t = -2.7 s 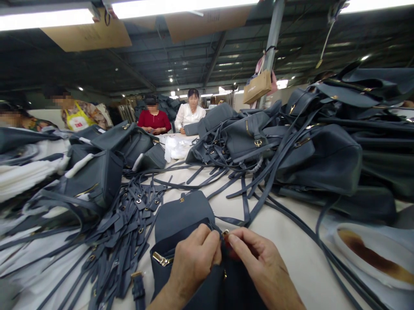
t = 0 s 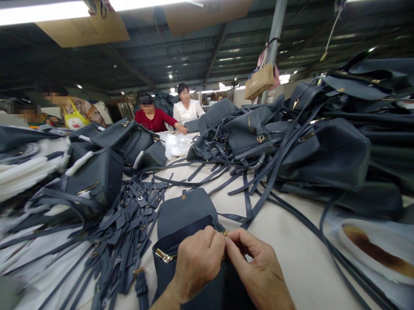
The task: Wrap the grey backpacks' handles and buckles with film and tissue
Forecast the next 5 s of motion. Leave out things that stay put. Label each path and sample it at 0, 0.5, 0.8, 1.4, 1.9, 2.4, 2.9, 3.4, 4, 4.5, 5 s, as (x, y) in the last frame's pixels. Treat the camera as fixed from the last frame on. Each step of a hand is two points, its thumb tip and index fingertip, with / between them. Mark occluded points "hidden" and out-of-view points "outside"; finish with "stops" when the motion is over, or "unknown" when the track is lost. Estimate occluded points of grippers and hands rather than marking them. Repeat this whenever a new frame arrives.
left hand: (223, 237)/(219, 251) (224, 238)/(220, 252) (216, 235)/(220, 247) (214, 233)/(214, 244) (217, 231)/(219, 248) (221, 233)/(220, 250) (221, 235)/(224, 248) (219, 235)/(218, 249) (220, 233)/(217, 248) (218, 234)/(216, 246) (222, 237)/(221, 253)
right hand: (223, 239)/(223, 253) (226, 238)/(230, 252) (229, 238)/(232, 252) (237, 227)/(239, 243) (227, 235)/(225, 247) (234, 238)/(232, 251) (238, 238)/(237, 251) (239, 235)/(241, 249) (238, 229)/(239, 241) (236, 223)/(230, 213) (260, 220)/(259, 221)

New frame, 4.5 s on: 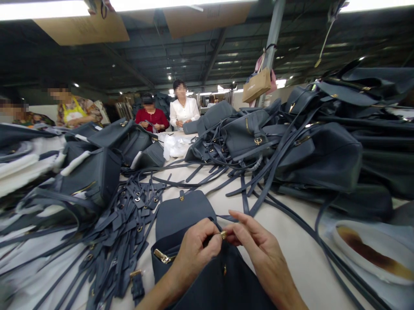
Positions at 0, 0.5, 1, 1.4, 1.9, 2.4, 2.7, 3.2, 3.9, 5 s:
grey backpack: (194, 253) (192, 258) (173, 243) (184, 287) outside (189, 272) (166, 251) (173, 244) outside outside
short grey strap with gold buckle: hidden hidden hidden hidden hidden hidden hidden (153, 187) (183, 217) (199, 235)
left hand: (217, 235)/(214, 248) (220, 238)/(219, 254) (215, 237)/(224, 242) (98, 193)/(110, 186) (193, 211)/(189, 217) (196, 231)/(188, 240) (198, 229)/(202, 226) (198, 228)/(195, 231) (171, 200)/(175, 200) (189, 223)/(190, 222)
right hand: (234, 224)/(229, 214) (258, 221)/(257, 222) (186, 190)/(191, 195) (234, 252)/(233, 265) (244, 305)/outside (209, 213)/(200, 223) (146, 206)/(147, 203) (153, 191)/(154, 188) (195, 218)/(187, 215) (199, 246)/(204, 243)

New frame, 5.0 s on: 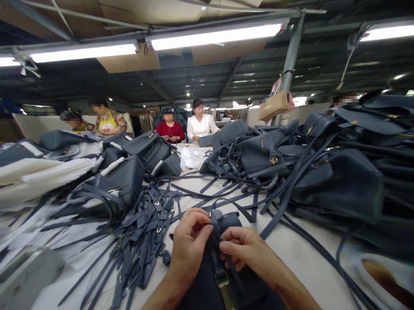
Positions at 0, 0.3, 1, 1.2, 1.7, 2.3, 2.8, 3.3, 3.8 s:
short grey strap with gold buckle: (219, 237) (210, 239) (206, 243) (204, 237) (205, 242) (200, 240) (204, 241) (206, 240) (200, 255)
left hand: (210, 225)/(211, 224) (212, 245)/(198, 230) (212, 255)/(204, 243) (211, 252)/(206, 247) (211, 259)/(208, 250) (209, 250)/(204, 246) (202, 252)/(193, 239) (201, 249)/(205, 260) (199, 243)/(201, 254)
right hand: (218, 246)/(221, 246) (216, 252)/(208, 235) (211, 248)/(208, 232) (211, 247)/(209, 225) (213, 253)/(206, 229) (208, 255)/(199, 229) (211, 257)/(203, 230) (214, 256)/(206, 230) (213, 266)/(195, 231)

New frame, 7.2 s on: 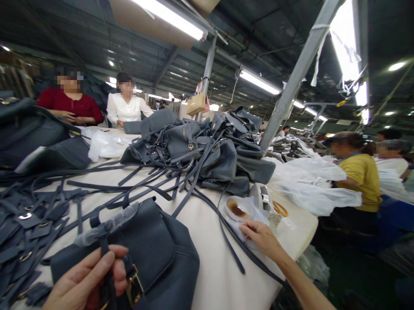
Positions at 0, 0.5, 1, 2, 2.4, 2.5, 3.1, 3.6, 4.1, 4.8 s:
short grey strap with gold buckle: hidden hidden (104, 284) (94, 297) outside outside (63, 309) (75, 296) (87, 288) (94, 278)
translucent white tissue sheet: (241, 229) (244, 225) (243, 226) (133, 270) (116, 284) (113, 283) (127, 268) (98, 291) (94, 283) (85, 287)
right hand: (241, 226)/(245, 237) (241, 214)/(246, 225) (238, 215)/(240, 220) (159, 254)/(160, 235) (147, 235)/(149, 218) (134, 237)/(134, 216) (140, 238)/(134, 234) (106, 262)/(111, 256) (90, 260)/(101, 252) (83, 265)/(94, 239)

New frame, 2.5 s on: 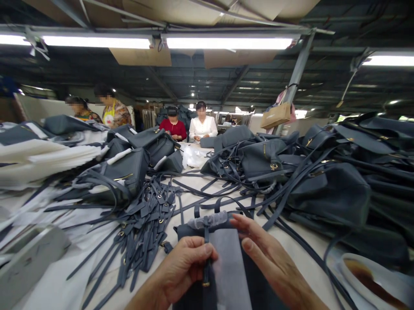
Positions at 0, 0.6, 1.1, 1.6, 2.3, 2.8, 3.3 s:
short grey strap with gold buckle: (208, 270) (203, 265) (206, 261) (208, 260) (213, 256) (217, 256) (211, 263)
translucent white tissue sheet: (230, 269) (235, 264) (217, 268) (211, 260) (207, 259) (211, 258) (213, 259)
left hand: (216, 248)/(213, 260) (211, 242)/(210, 255) (209, 245)/(204, 246) (208, 248)/(199, 241) (186, 218)/(187, 229) (212, 245)/(216, 244) (212, 236)/(213, 248)
right hand: (242, 240)/(233, 221) (243, 244)/(233, 238) (222, 249)/(218, 246) (211, 241)/(211, 239) (209, 242)/(206, 227) (216, 243)/(210, 227) (206, 246)/(207, 227)

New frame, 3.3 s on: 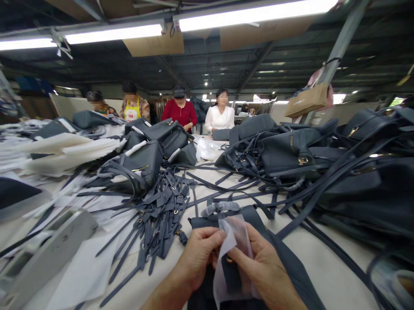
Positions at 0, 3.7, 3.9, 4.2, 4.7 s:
short grey strap with gold buckle: (230, 261) (223, 260) (222, 265) (221, 259) (218, 259)
translucent white tissue sheet: (232, 257) (223, 260) (223, 267) (221, 262) (218, 261)
left hand: (230, 233)/(230, 245) (222, 235)/(223, 238) (221, 235)/(223, 240) (215, 229)/(213, 230) (215, 230)/(220, 235)

